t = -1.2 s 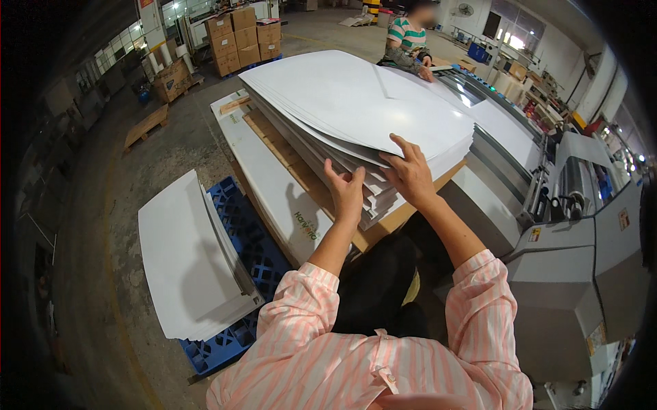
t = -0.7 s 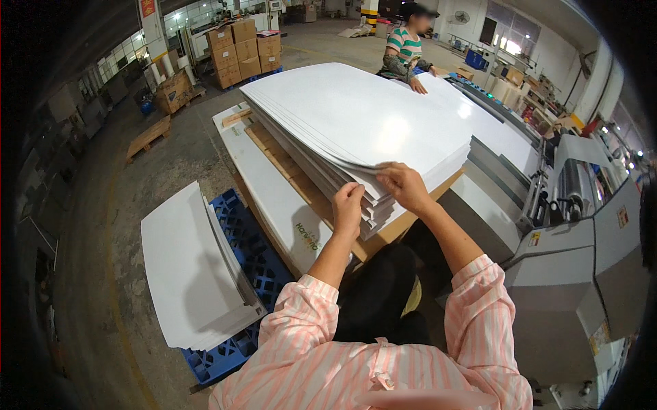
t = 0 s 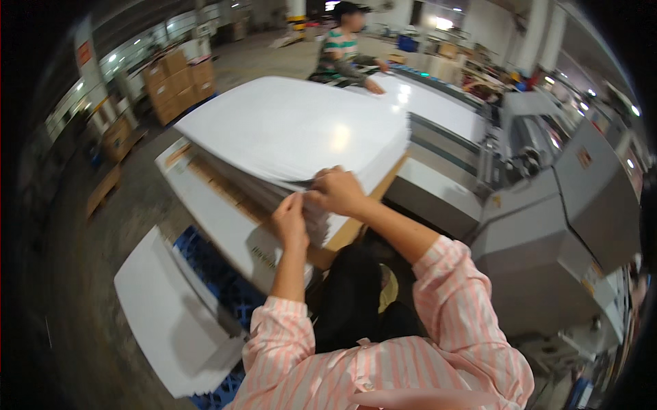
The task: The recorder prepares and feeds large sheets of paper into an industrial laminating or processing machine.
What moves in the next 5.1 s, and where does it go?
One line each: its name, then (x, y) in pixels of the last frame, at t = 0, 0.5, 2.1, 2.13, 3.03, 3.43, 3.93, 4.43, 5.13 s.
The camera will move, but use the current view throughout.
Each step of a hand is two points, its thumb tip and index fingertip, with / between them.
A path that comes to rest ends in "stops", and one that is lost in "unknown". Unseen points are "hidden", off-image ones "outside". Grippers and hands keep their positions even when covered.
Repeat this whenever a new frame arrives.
bunch of large glossy white paper sheets: (298, 128) (295, 124) (287, 125) (287, 126) (285, 125) (280, 113) (284, 129) (301, 126) (324, 117)
left hand: (298, 193)/(300, 190) (300, 199)/(305, 200) (306, 202)/(297, 186) (305, 203)/(293, 185) (304, 197)/(284, 190) (310, 200)/(314, 204) (308, 200)/(311, 201) (287, 195)/(298, 197) (279, 189)/(282, 187)
right hand: (311, 195)/(318, 191) (315, 189)/(316, 182) (328, 192)/(312, 185) (329, 194)/(311, 186) (320, 183)/(325, 177) (323, 146)/(321, 155) (318, 197)/(315, 186) (303, 204)/(301, 199) (395, 277)/(390, 272)

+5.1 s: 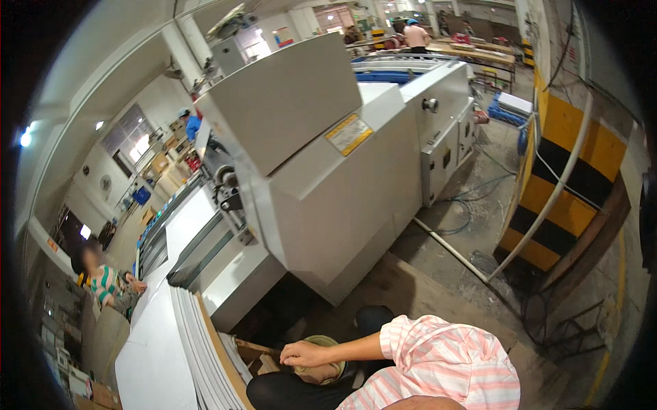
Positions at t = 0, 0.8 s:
right hand: (287, 363)/(284, 363) (314, 351)/(308, 351)

